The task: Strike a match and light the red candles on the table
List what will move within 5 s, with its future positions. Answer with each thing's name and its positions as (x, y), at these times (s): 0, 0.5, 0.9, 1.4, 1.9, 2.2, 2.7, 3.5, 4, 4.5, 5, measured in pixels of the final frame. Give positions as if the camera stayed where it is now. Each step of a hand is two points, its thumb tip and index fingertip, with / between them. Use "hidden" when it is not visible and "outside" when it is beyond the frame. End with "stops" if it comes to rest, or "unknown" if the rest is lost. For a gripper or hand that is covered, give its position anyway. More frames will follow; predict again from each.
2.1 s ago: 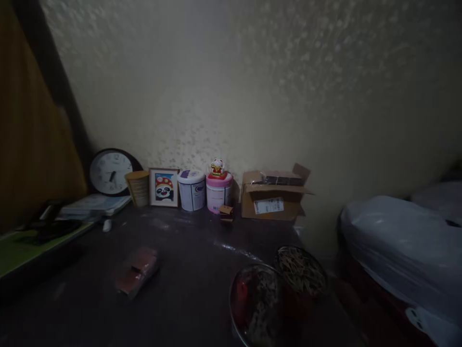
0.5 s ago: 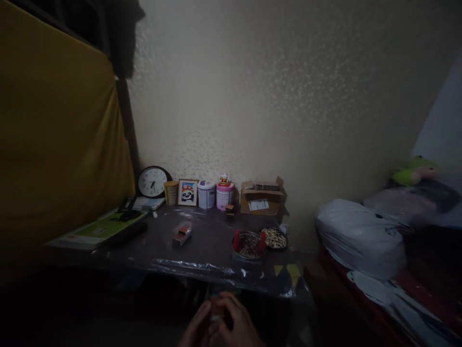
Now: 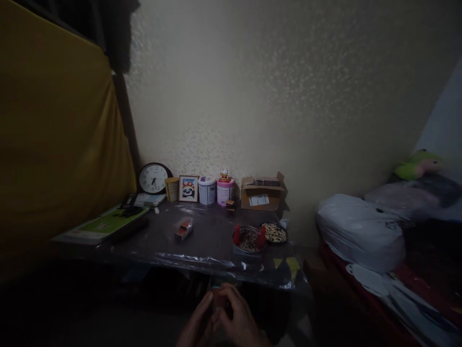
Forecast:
small brown matchbox: (219, 299) (219, 302) (222, 308) (217, 313) (217, 319) (217, 319) (217, 316) (210, 311) (211, 315) (211, 312) (211, 309)
wooden matchstick: hidden hidden hidden hidden hidden hidden hidden (229, 291) (232, 289) (239, 280) (236, 281)
left hand: (210, 312)/(211, 296) (214, 296)/(221, 292) (216, 298)/(225, 291) (215, 302)/(225, 295) (215, 303)/(225, 296) (216, 304)/(226, 296) (215, 304)/(224, 294) (211, 299)/(216, 296) (214, 299)/(217, 304) (214, 292)/(215, 303) (212, 293)/(217, 294)
right hand: (222, 308)/(216, 297) (227, 292)/(225, 291) (229, 287)/(228, 293) (227, 299)/(221, 301) (227, 305)/(225, 311) (227, 305)/(225, 312) (234, 302)/(228, 306) (230, 294)/(232, 295) (237, 294)/(233, 291) (240, 285)/(238, 274) (237, 284)/(236, 283)

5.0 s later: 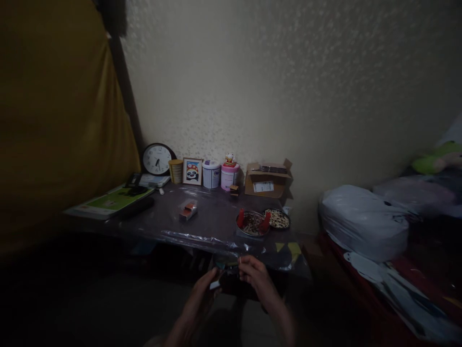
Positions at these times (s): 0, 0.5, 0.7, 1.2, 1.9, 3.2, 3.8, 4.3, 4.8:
small brown matchbox: (215, 283) (224, 276) (224, 276) (224, 278) (222, 266) (222, 262) (221, 260) (216, 266) (199, 279)
wooden matchstick: (240, 261) (233, 268) (231, 270) (228, 269) (230, 261) (240, 255) (252, 248) (250, 247) (253, 242)
left hand: (217, 270)/(221, 271) (220, 276)/(222, 269) (220, 276)/(223, 269) (220, 276)/(223, 270) (219, 265)/(221, 265) (219, 262)/(222, 261) (218, 261)/(220, 262) (212, 266)/(216, 265) (193, 281)/(201, 276)
right hand: (240, 264)/(239, 263) (239, 271)/(231, 271) (237, 273)/(229, 273) (234, 271)/(228, 273) (235, 263)/(230, 263) (246, 257)/(242, 258) (257, 250)/(252, 251) (258, 250)/(253, 253) (261, 247)/(256, 248)

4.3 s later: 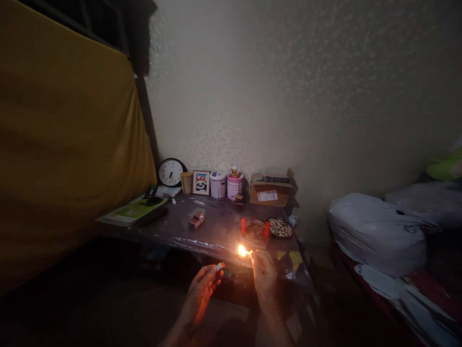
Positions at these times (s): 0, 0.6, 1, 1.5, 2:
small brown matchbox: (218, 269) (204, 282) stops
wooden matchstick: (248, 253) (251, 249) (251, 242) (250, 233) (249, 226)
left hand: (214, 269)/(218, 268) (198, 282)/(206, 279) (195, 289)/(200, 282) (195, 289)/(198, 281) (194, 286)/(197, 281)
right hand: (254, 256)/(251, 258) (257, 253)/(254, 254) (257, 246)/(254, 247) (255, 236)/(252, 236) (253, 230)/(253, 230)

